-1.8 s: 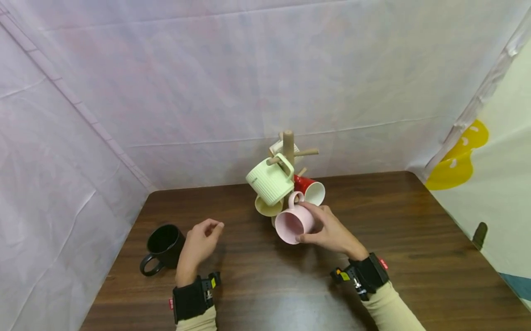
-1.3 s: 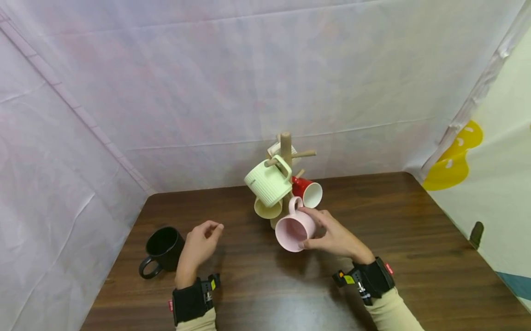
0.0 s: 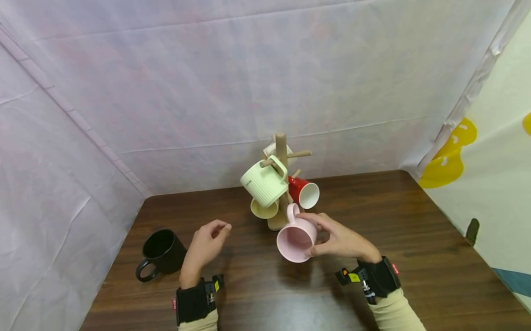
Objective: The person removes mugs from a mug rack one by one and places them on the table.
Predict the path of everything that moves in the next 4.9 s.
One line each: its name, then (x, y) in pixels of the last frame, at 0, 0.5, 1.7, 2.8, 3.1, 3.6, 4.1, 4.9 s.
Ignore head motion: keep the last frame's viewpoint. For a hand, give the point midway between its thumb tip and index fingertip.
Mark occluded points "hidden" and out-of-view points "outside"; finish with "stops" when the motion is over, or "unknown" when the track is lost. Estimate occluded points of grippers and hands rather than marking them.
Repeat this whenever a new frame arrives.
pink mug: (296, 239) (298, 244) (302, 250) (305, 254) (306, 259) (306, 264) stops
left hand: (230, 226) (242, 226) (273, 215) (293, 219) (294, 225) (294, 235) stops
right hand: (300, 234) (301, 238) (304, 241) (306, 244) (306, 247) (306, 251) stops

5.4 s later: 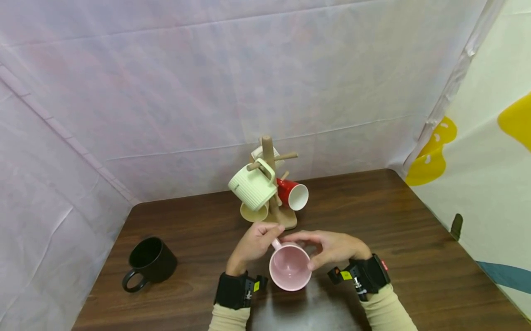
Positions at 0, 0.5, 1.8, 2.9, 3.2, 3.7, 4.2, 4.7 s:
pink mug: (290, 266) (283, 265) hidden (253, 257) (248, 254) (240, 254) (230, 250) (223, 248)

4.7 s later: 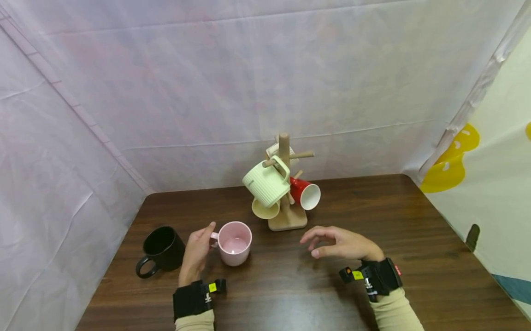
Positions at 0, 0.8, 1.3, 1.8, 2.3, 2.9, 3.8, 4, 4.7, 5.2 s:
left hand: (214, 229) (213, 230) (212, 232) (210, 233) (209, 235) (208, 237) (207, 237) (207, 236) (202, 227) (201, 222)

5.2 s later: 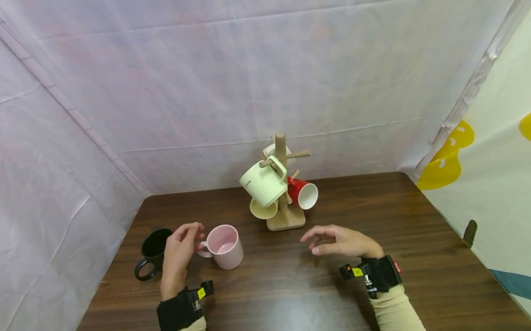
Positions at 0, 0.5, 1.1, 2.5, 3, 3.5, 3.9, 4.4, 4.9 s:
left hand: (199, 223) (213, 216) (230, 209) (240, 189) (242, 184) (249, 179) (252, 176) (257, 176) (257, 176)

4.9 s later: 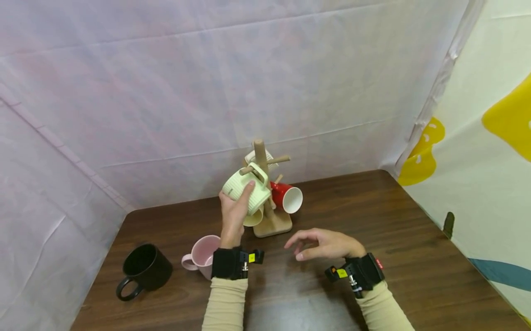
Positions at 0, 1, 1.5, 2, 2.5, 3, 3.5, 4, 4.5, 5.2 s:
pale green ribbed mug: (247, 189) (247, 190) (243, 191) (238, 193) (235, 200) (234, 208) (235, 215) (237, 220) (240, 225) (242, 226)
left hand: (240, 183) (240, 184) (236, 185) (230, 186) (228, 192) (228, 199) (229, 205) (229, 207) (233, 211) (236, 213)
right hand: (290, 252) (288, 253) (288, 254) (286, 254) (286, 256) (285, 256) (284, 255) (286, 250) (285, 244) (282, 241)

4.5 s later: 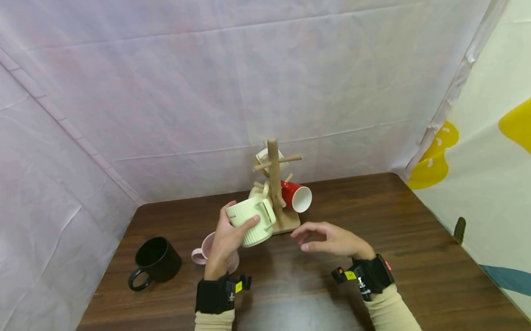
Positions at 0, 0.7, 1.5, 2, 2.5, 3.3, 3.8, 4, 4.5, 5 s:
pale green ribbed mug: (251, 222) (252, 223) (253, 224) (254, 225) (253, 226) (253, 226) (256, 226) (258, 227) (261, 226) (268, 221)
left hand: (244, 208) (247, 210) (250, 213) (251, 215) (251, 215) (253, 216) (255, 216) stops
right hand: (295, 242) (292, 239) (278, 229) (272, 230) (269, 230) (269, 226) (273, 224) (276, 223) (281, 223) (287, 219)

